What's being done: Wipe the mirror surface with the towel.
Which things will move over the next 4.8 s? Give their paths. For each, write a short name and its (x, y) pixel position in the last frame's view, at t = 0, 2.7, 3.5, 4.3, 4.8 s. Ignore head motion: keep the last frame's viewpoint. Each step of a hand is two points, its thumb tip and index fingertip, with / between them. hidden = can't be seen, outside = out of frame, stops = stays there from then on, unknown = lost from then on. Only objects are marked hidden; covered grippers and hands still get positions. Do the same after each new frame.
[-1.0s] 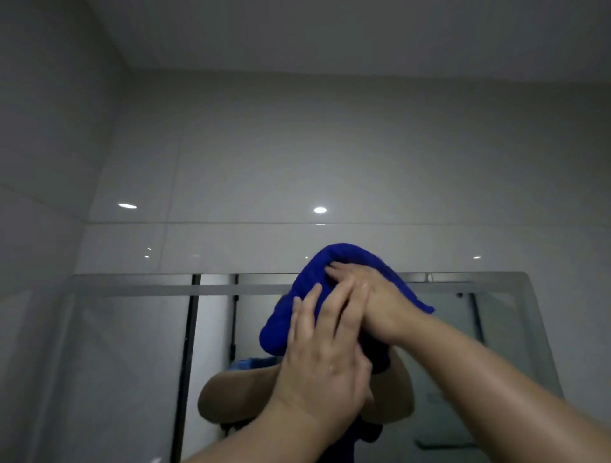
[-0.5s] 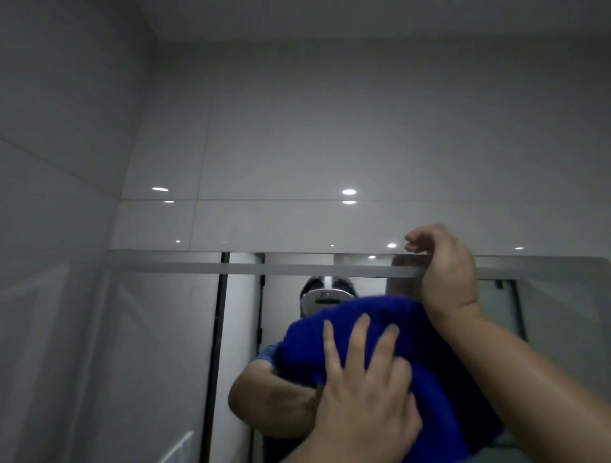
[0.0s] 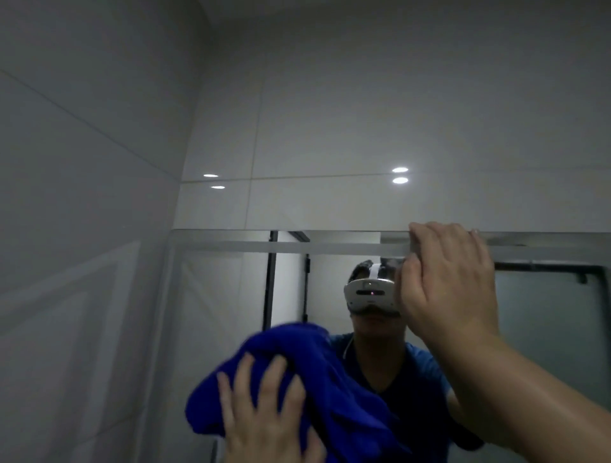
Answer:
blue towel: hidden (552, 284) (513, 259) (548, 287) outside

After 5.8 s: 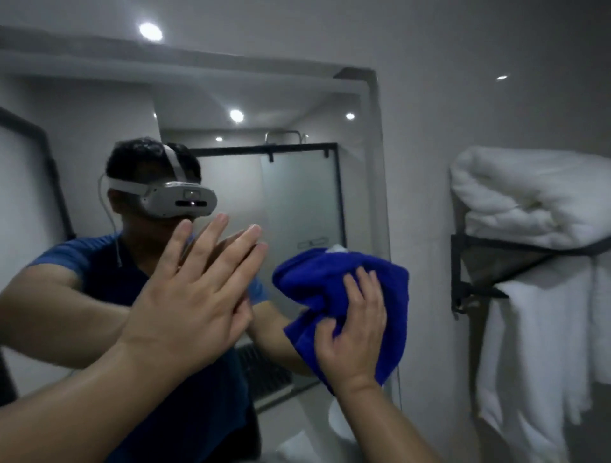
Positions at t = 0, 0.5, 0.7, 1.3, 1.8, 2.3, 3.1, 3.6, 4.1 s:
blue towel: (348, 310) outside (380, 355) (302, 372) (277, 409) (262, 359) outside outside outside
left hand: (240, 285)/(252, 234) (239, 290)/(251, 237) (240, 293)/(252, 239) (235, 305)/(240, 262) outside/(328, 393) (254, 379)/(279, 305) outside unknown
right hand: (330, 313)/(350, 270) (389, 446)/outside (352, 342)/(375, 333) (275, 399)/(278, 334) (272, 412)/(282, 436) (299, 244)/(289, 276) outside outside outside

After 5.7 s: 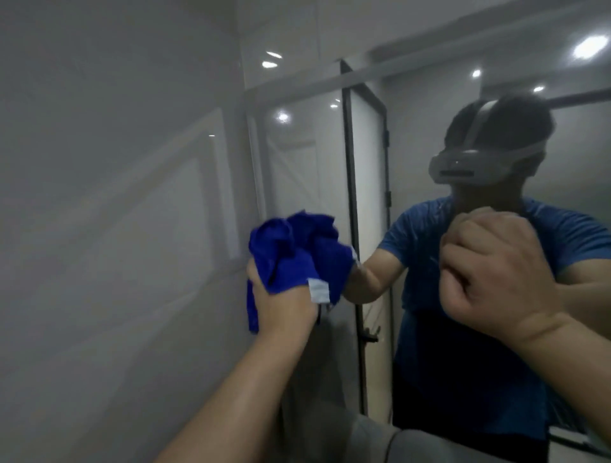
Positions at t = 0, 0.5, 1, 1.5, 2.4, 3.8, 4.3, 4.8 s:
blue towel: (291, 263) (313, 266) (303, 156) (295, 231) (311, 86) outside outside outside
left hand: (306, 270)/(301, 258) (321, 252)/(306, 224) (340, 137)/(315, 101) (322, 232)/(302, 189) (329, 58)/(313, 67) outside outside outside
right hand: (451, 260)/(450, 262) (448, 272)/(448, 272) (445, 267)/(446, 266) (609, 25)/outside outside outside outside outside

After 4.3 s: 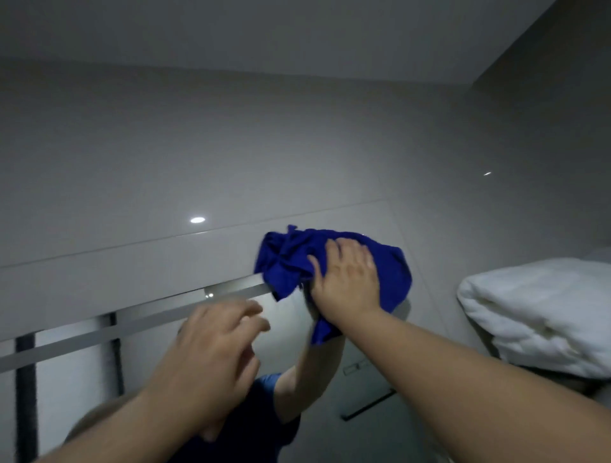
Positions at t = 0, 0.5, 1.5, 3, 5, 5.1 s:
blue towel: (339, 272) (385, 321) (390, 297) outside outside outside
left hand: (246, 363)/(262, 337) (267, 388)/(270, 344) (266, 387)/(270, 340) outside outside outside
right hand: (312, 257)/(329, 246) (378, 316)/(395, 316) (367, 292)/(372, 290) outside outside outside

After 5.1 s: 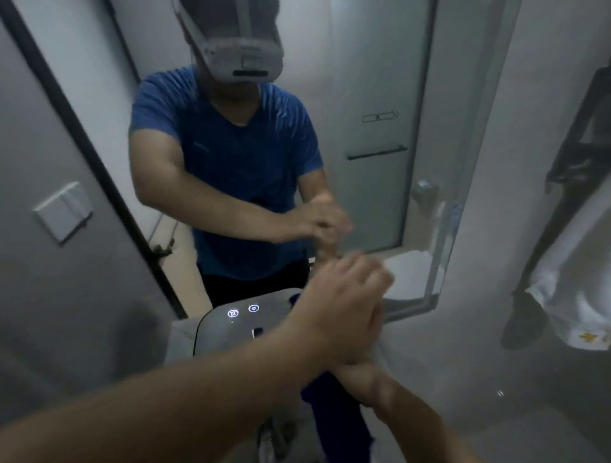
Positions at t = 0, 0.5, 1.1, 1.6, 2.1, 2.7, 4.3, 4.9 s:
blue towel: (334, 401) (352, 390) (353, 343) (289, 357) (105, 410) (180, 390) (84, 413) outside
left hand: (370, 310)/(379, 288) (369, 398)/(341, 369) (355, 361)/(351, 337) (280, 371)/(279, 347) (92, 418)/(103, 402) (166, 393)/(178, 379) (60, 403)/(80, 417) outside
right hand: (330, 361)/(330, 370) (352, 369)/(346, 356) (385, 344)/(379, 355) (322, 361)/(319, 355) (150, 408)/(147, 407) (216, 381)/(214, 383) (38, 235)/(43, 239) (10, 103)/(10, 97)

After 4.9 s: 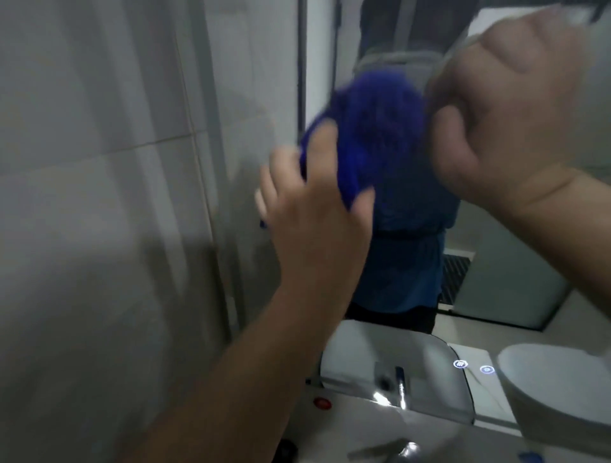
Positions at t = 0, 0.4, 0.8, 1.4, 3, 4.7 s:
blue towel: (348, 143) (282, 68) outside (250, 342) outside outside
right hand: (447, 107)/(447, 102) (446, 107)/(444, 107) (445, 110)/(449, 107) (446, 111)/(454, 114) outside outside

